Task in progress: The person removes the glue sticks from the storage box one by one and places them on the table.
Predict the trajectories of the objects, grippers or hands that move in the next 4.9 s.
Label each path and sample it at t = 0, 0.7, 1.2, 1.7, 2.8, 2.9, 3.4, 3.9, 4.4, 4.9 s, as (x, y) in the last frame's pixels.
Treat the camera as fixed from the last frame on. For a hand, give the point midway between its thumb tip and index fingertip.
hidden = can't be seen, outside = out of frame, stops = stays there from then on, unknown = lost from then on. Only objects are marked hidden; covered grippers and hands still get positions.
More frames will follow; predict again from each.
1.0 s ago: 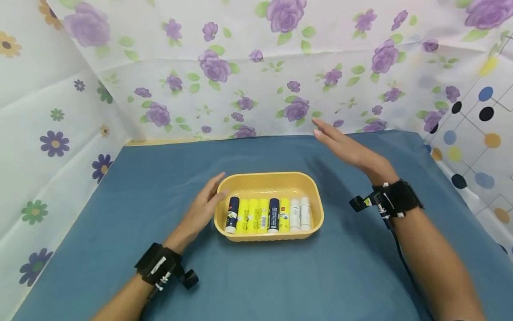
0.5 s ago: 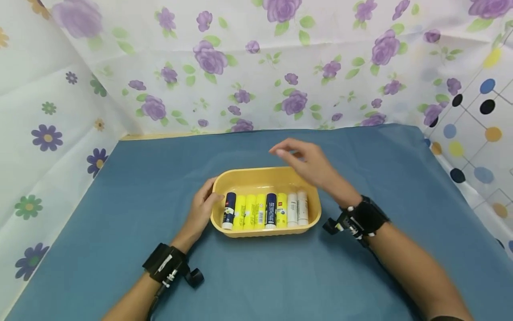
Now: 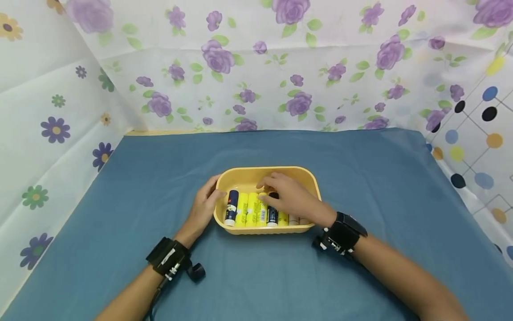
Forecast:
yellow glue stick: (262, 210) (260, 211) (257, 211) (279, 185) (347, 160) (348, 163) (354, 169) (354, 170) (355, 171) (358, 172)
right hand: (256, 193) (253, 199) (250, 199) (271, 172) (337, 148) (338, 151) (342, 158) (340, 163) (340, 160) (341, 155)

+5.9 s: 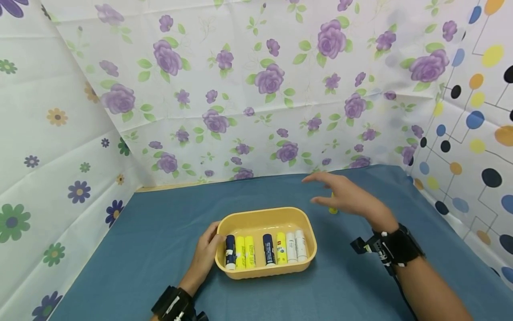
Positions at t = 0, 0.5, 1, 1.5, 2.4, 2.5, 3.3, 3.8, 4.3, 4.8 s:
yellow glue stick: (281, 249) (281, 249) (281, 249) (281, 249) (281, 248) (281, 247) (282, 247) (287, 242) (308, 218) (333, 211)
right hand: (303, 191) (284, 209) (270, 227) (267, 236) (268, 230) (269, 230) (275, 245) (281, 233) (301, 209) (324, 202)

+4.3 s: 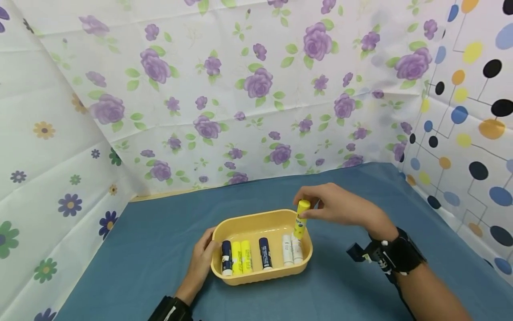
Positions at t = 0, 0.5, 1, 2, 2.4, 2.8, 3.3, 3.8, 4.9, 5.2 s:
yellow glue stick: (301, 219) (327, 211) (339, 213) (347, 219) stops
right hand: (294, 211) (317, 203) (326, 205) (337, 212) (336, 213) (333, 212) (332, 205) (327, 190) (273, 217) (270, 225)

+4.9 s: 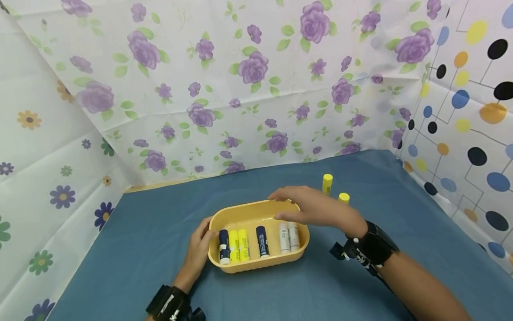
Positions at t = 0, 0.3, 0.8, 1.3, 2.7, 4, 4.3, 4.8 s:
white glue stick: (285, 238) (285, 238) (285, 238) (284, 239) (274, 239) (299, 191) (302, 189) (307, 185)
right hand: (269, 208) (266, 215) (267, 222) (268, 228) (265, 234) (292, 182) (295, 179) (299, 176)

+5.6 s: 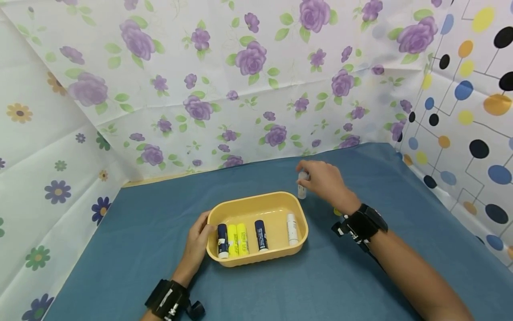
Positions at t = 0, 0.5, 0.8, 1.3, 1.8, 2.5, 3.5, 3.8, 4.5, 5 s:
right hand: (293, 176) (292, 179) (293, 180) (293, 180) (293, 178) (295, 176) (294, 174) (293, 171) (257, 218) (252, 228)

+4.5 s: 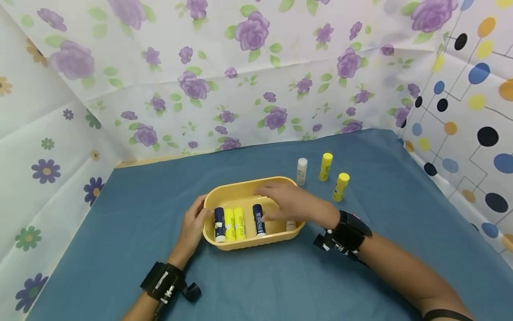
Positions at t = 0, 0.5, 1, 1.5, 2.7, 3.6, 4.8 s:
dark blue glue stick: (259, 220) (259, 220) (258, 221) (253, 220) (263, 218) (290, 179) (312, 183)
right hand: (255, 205) (250, 214) (248, 216) (243, 215) (255, 212) (286, 172) (307, 177)

